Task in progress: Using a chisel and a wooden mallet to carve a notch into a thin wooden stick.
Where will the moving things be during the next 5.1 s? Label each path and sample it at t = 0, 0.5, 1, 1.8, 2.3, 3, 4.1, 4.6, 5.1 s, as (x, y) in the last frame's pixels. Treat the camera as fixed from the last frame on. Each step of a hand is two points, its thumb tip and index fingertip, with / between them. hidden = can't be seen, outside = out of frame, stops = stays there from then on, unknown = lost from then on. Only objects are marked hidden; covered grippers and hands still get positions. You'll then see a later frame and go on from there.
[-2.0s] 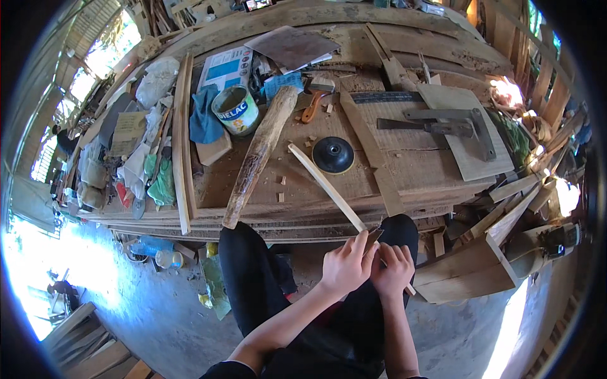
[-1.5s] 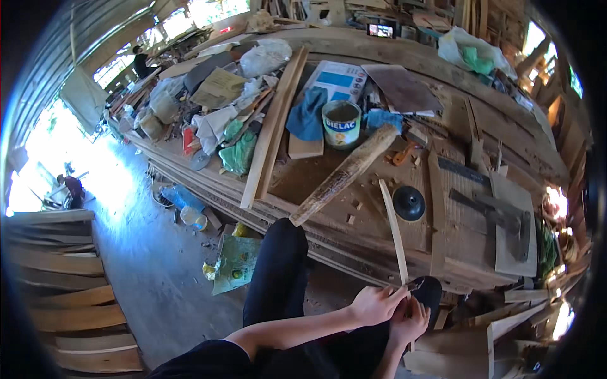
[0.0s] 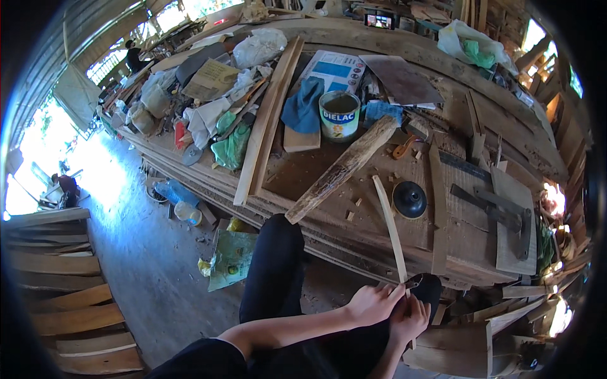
folded piece of brown sandpaper: (410, 283) (405, 282) (417, 278) (412, 282) (407, 280) (416, 278) (405, 286) (406, 275) (396, 278)
left hand: (400, 297)/(405, 284) (393, 292)/(390, 287) (399, 290)/(393, 291) (399, 290)/(396, 289) (397, 289)/(391, 292) (401, 289)/(393, 291) (392, 295)/(388, 297) (394, 285)/(386, 287) (386, 287)/(379, 291)

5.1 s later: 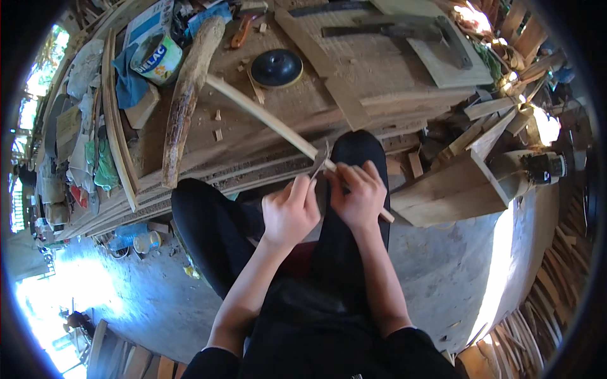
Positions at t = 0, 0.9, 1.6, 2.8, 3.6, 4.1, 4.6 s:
thin pale wooden stick: (302, 144) (301, 145) (296, 137) (312, 130) (291, 158) (295, 160) (301, 159)
folded piece of brown sandpaper: (319, 163) (324, 157) (322, 162) (332, 155) (312, 163) (310, 169) (308, 174)
left hand: (314, 179)/(309, 188) (318, 174)/(313, 181) (317, 182)/(316, 189) (320, 171)/(313, 181) (310, 181)/(300, 192) (310, 180)/(303, 191) (310, 189)/(302, 199)

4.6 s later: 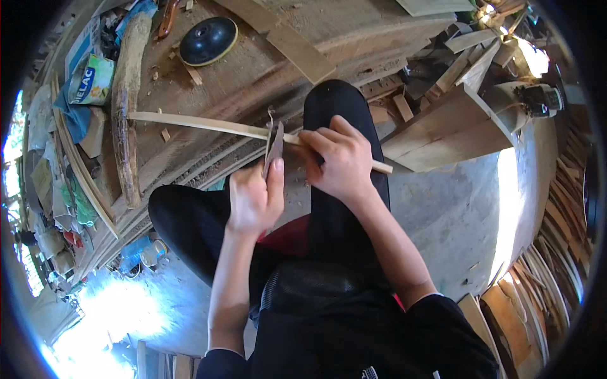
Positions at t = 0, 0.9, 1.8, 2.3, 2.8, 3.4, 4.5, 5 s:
thin pale wooden stick: (262, 134) (261, 142) (263, 142) (263, 134) (266, 128) (266, 128) (256, 122) (255, 110)
folded piece of brown sandpaper: (274, 148) (278, 132) (276, 147) (283, 129) (232, 204) (258, 185) (283, 158) (270, 178)
left hand: (281, 165)/(276, 177) (277, 158)/(266, 170) (281, 169)/(268, 181) (283, 158)/(269, 169) (246, 214)/(242, 219) (265, 192)/(264, 192) (284, 180)/(277, 185) (282, 188)/(275, 199)
right hand: (303, 151)/(305, 146) (297, 155)/(302, 149) (302, 154)/(303, 145) (304, 149)/(305, 143) (306, 142)/(310, 137) (304, 146)/(307, 139) (309, 140)/(313, 136) (309, 137)/(315, 133)

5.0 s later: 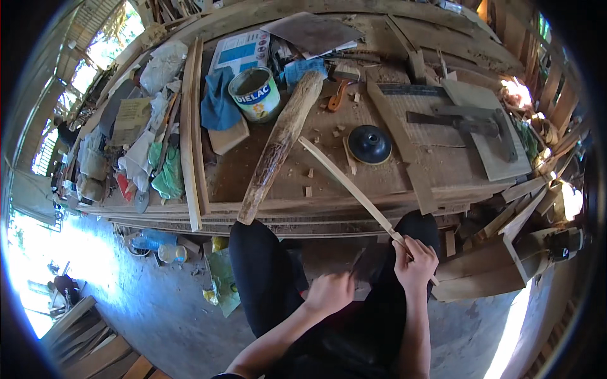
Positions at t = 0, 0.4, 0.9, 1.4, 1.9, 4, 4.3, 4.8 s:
thin pale wooden stick: (370, 208) (375, 213) (372, 226) (369, 231) (371, 252) (342, 272) (336, 253) (336, 252)
folded piece of brown sandpaper: (357, 262) (351, 281) (362, 259) (363, 231) (294, 280) (235, 158) stops
left hand: (362, 272)/(352, 277) (361, 280)/(354, 279) (368, 271)/(356, 273) (362, 262)/(352, 262) (302, 292)/(294, 293) (314, 280)/(288, 275) (315, 265)/(285, 268) (315, 264)/(283, 267)
right hand: (398, 244)/(403, 243) (401, 248)/(404, 247) (395, 248)/(399, 245) (390, 254)/(395, 252) (411, 275)/(422, 267) (381, 273)/(407, 255) (381, 251)/(411, 235) (380, 251)/(408, 236)

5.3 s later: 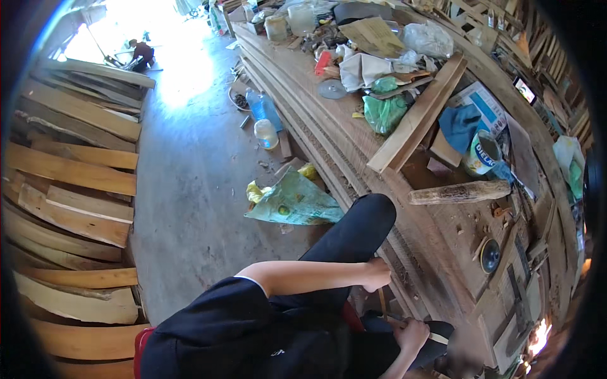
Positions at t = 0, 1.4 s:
thin pale wooden stick: (386, 314) (425, 300)
left hand: (373, 286)/(376, 283) (386, 315)/(390, 312)
right hand: (398, 323)/(408, 323) (410, 305)/(413, 295)

